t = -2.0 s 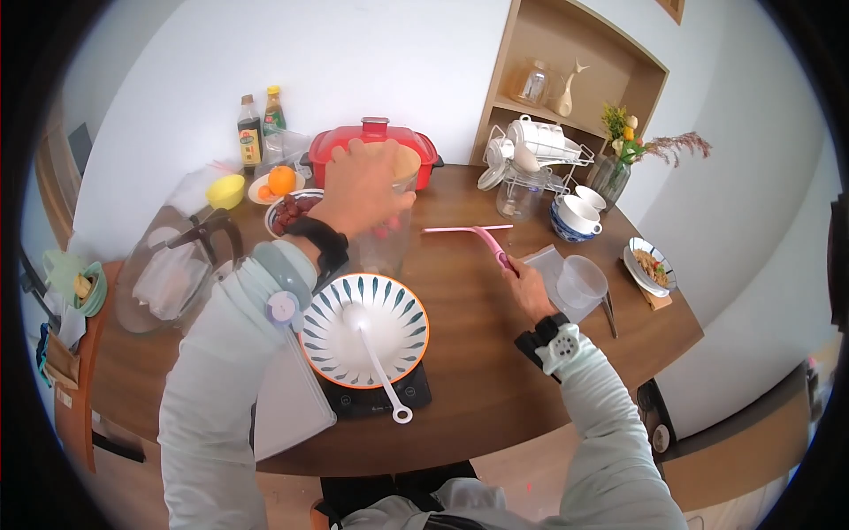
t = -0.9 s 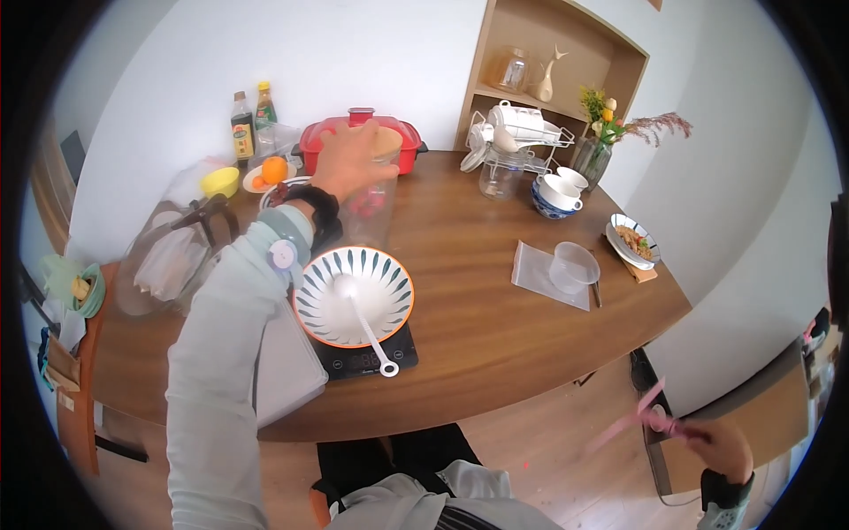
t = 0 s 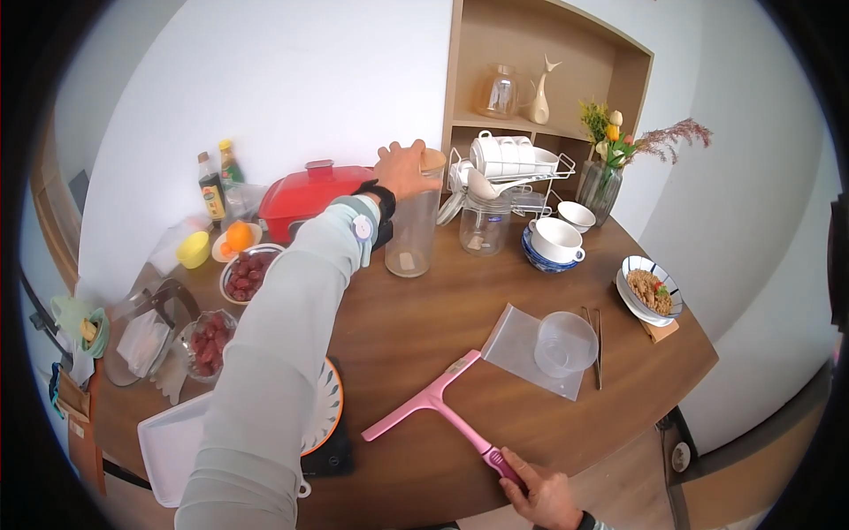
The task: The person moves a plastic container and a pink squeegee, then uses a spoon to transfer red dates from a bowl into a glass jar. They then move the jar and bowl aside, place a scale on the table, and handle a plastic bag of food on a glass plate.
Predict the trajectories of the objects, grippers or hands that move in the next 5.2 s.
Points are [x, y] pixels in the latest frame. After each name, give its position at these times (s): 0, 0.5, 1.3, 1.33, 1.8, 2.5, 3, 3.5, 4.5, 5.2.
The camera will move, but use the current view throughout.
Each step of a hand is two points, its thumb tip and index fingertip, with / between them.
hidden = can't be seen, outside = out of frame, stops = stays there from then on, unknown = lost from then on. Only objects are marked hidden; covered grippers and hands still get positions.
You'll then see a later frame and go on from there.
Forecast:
tall glass canister with wooden lid: [413, 220] [421, 204] [415, 197] stops
pink squeegee: [450, 416] [451, 412] [455, 410] [455, 409] [538, 372] [546, 299] [502, 288] [549, 346] stops
clear zip bag: [531, 351] [531, 351] [531, 351] [531, 351] [531, 351] [509, 338] [439, 361] [434, 354] stops
round clear plastic tub: [565, 344] [565, 344] [565, 344] [565, 344] [565, 344] [540, 344] [446, 363] stops
glass jar of strawberries: [323, 264] [323, 264] [323, 264] [323, 264] [323, 264] [323, 264] [323, 264] [323, 264] [343, 260] [343, 255]
left hand: [437, 185]/[419, 151] [442, 166]/[427, 143] [389, 224]/[388, 172] [373, 234]/[372, 180] [291, 401]/[289, 338] [515, 424]/[513, 372] [413, 429]/[408, 384] [326, 287]/[315, 266] [357, 267]/[350, 208] [144, 462]/[134, 429]
right hand: [506, 482]/[510, 451] [514, 470]/[513, 440] [500, 474]/[508, 451] [500, 475]/[507, 453] [545, 479]/[550, 470] [561, 372]/[558, 365] [521, 374]/[512, 369] [572, 360]/[590, 367] [593, 303]/[596, 286] [346, 387]/[356, 396]

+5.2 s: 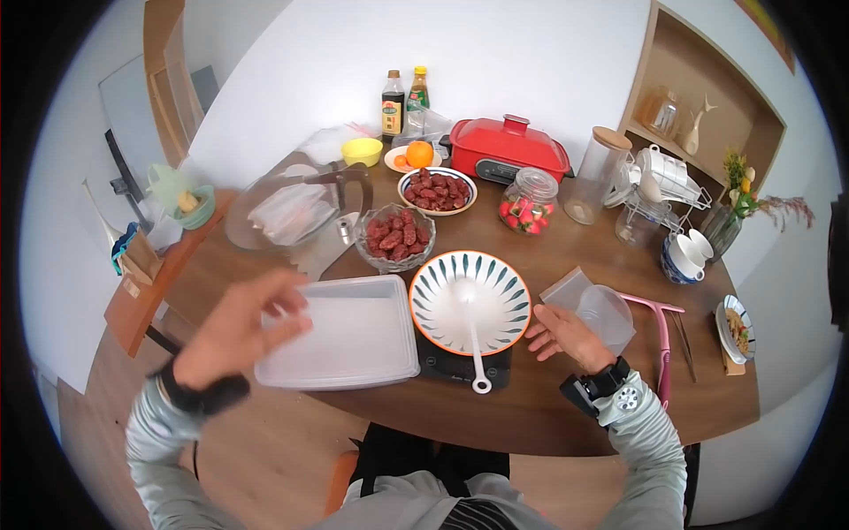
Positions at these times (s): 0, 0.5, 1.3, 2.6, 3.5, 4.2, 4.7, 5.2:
clear zip bag: [573, 297] [573, 297] [573, 297] [573, 297] [573, 297] [573, 297] [573, 297] [573, 317]
round clear plastic tub: [605, 318] [603, 318] [720, 257] [711, 234] [709, 237] [708, 244] stops
rectangular plastic container: [340, 335] [340, 336] [650, 437] [612, 372] [614, 370] [616, 372] [594, 401] [597, 400]
rectangular translucent lid: [338, 331] [340, 331] [651, 432] [612, 369] [614, 367] [617, 369] [595, 398] [598, 396]
left hand: [302, 324]/[304, 284] [271, 334]/[275, 334] [585, 422]/[576, 400] [560, 425]/[566, 360] [560, 421]/[570, 370] [568, 416]/[572, 375] [533, 444]/[535, 405] [545, 444]/[544, 408]
right hand: [539, 306]/[529, 320] [626, 293]/[634, 293] [738, 287]/[729, 294] [715, 240]/[711, 245] [706, 240]/[706, 244] [620, 431]/[617, 385] [614, 451]/[621, 403] [597, 334]/[612, 334]

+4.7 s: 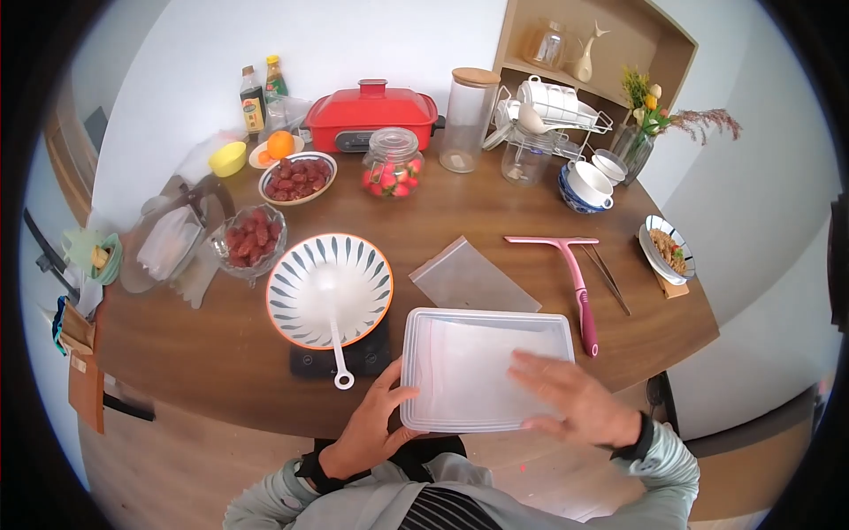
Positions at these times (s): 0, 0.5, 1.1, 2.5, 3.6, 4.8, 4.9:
clear zip bag: [471, 282] [465, 274] [657, 350] [480, 422] [601, 402] [635, 240] [646, 222]
rectangular plastic container: [488, 372] [491, 371] [489, 339] [497, 335] [497, 347] [495, 354] [494, 354]
rectangular translucent lid: [488, 368] [492, 365] [490, 333] [498, 328] [509, 301] [562, 263] [562, 263]
left hand: [427, 432]/[414, 390] [444, 428]/[426, 392] [450, 392]/[415, 345] [448, 389]/[418, 336] [447, 389]/[412, 340] [458, 406]/[440, 393] [458, 406]/[440, 391]
right hand: [524, 427]/[515, 373] [489, 289]/[507, 286] [651, 297]/[637, 309] [482, 386]/[475, 364] [599, 355]/[602, 338] [656, 240]/[656, 238] [667, 222]/[661, 221]

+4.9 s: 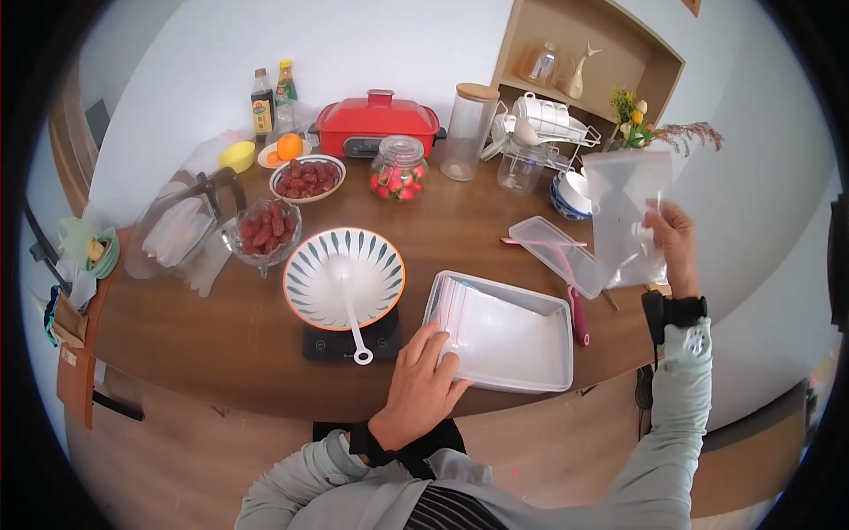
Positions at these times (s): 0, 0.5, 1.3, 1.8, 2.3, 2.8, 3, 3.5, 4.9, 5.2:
clear zip bag: [629, 217] [495, 328] [494, 328] [497, 330] [497, 330] hidden hidden hidden hidden hidden
rectangular translucent lid: [558, 256] [558, 256] [558, 256] [558, 256] [592, 211] [520, 327] [509, 327] [494, 324] [488, 331] [492, 335]
left hand: [467, 382]/[452, 367] [465, 377]/[449, 346] [464, 383]/[459, 356] [466, 383]/[452, 360] [465, 380]/[457, 319] [459, 382]/[452, 321] [459, 382]/[448, 334] [457, 377]/[437, 333] [438, 384]/[421, 334] [437, 365]/[415, 370]
right hand: [648, 217]/[642, 218] [516, 358]/[495, 323] [532, 366]/[513, 322] [602, 255]/[605, 252] [620, 261]/[614, 262] [590, 357]/[577, 338] [584, 348]/[570, 333] [553, 310]/[554, 286] [539, 327]/[549, 286] [562, 351]/[564, 361]

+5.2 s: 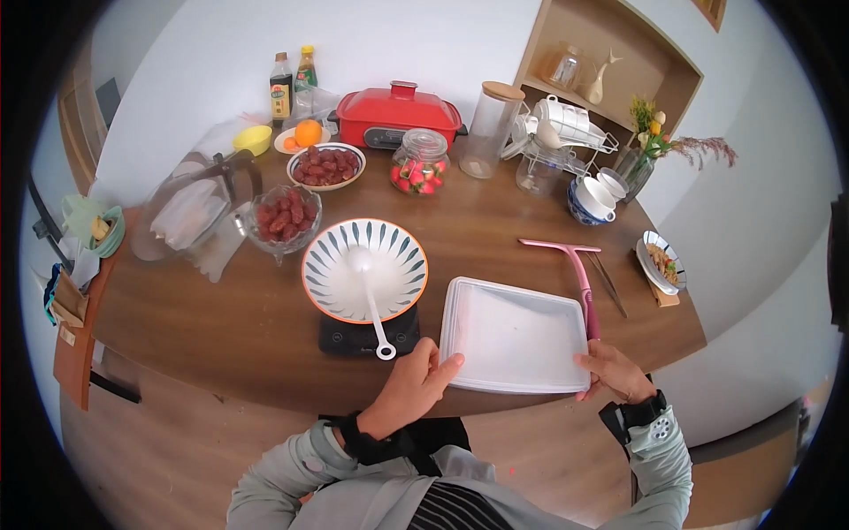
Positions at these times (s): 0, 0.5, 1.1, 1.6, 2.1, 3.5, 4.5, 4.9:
rectangular plastic container: [516, 339] [556, 320] [534, 181] [501, 192] [473, 185] stops
rectangular translucent lid: [516, 335] [551, 313] [528, 179] [497, 193] [468, 184] [478, 169] stops
glass jar of strawberries: [421, 164] [421, 164] [426, 161] [419, 169] [395, 170] [392, 159] stops
white ceramic ladle: [552, 138] [552, 138] [552, 138] [552, 138] [552, 138] [517, 170] [607, 203] [609, 209]
left hand: [459, 363]/[436, 367] [503, 380]/[475, 392] [434, 146]/[418, 126] [441, 164]/[425, 131] [418, 163]/[405, 132] [508, 149]/[513, 157] [493, 176]/[485, 178] [490, 184]/[482, 186]
right hand: [578, 354]/[578, 364] [629, 305]/[624, 310] [585, 167]/[582, 177] [543, 184]/[539, 194] [516, 178]/[514, 187] [558, 202]/[565, 176] [619, 229]/[619, 228] [622, 247]/[624, 241]

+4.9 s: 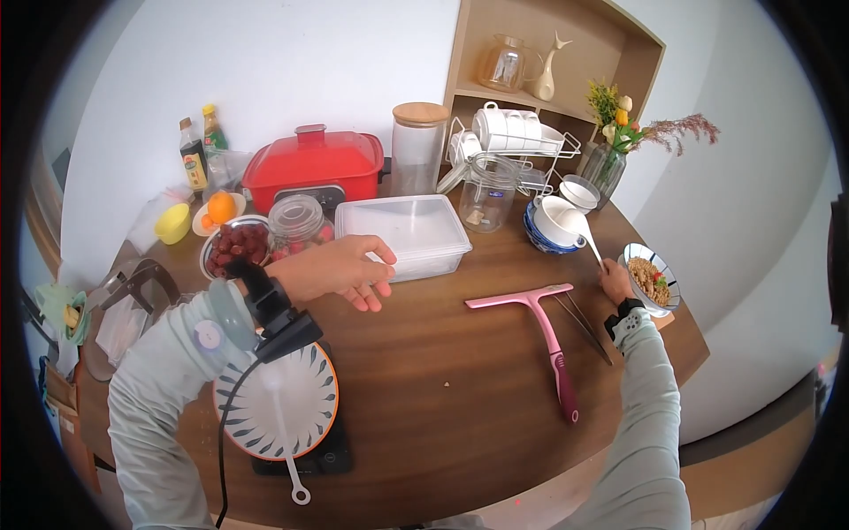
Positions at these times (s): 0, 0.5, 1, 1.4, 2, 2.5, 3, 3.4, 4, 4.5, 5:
empty clip-top glass jar: [488, 195] [485, 194] [493, 194] [548, 200] [584, 437] outside [481, 438] [384, 358] [389, 351] stops
left hand: [391, 272]/[389, 266] [413, 278]/[413, 271] [338, 283]/[348, 264] [321, 304]/[333, 270] [573, 482]/[642, 333] [666, 503]/[664, 496] [427, 421]/[449, 375] [353, 306]/[341, 324] [353, 314]/[362, 310] [211, 332]/[219, 280] [160, 380]/[167, 373]
right hand: [599, 272]/[601, 263] [496, 200]/[500, 167] [494, 206]/[499, 200] [551, 246]/[556, 242] [610, 494]/[633, 485] outside/[642, 513] [511, 449]/[533, 447] [364, 362]/[380, 354] [460, 364]/[463, 353] [453, 379]/[455, 377] [525, 510]/[527, 504]

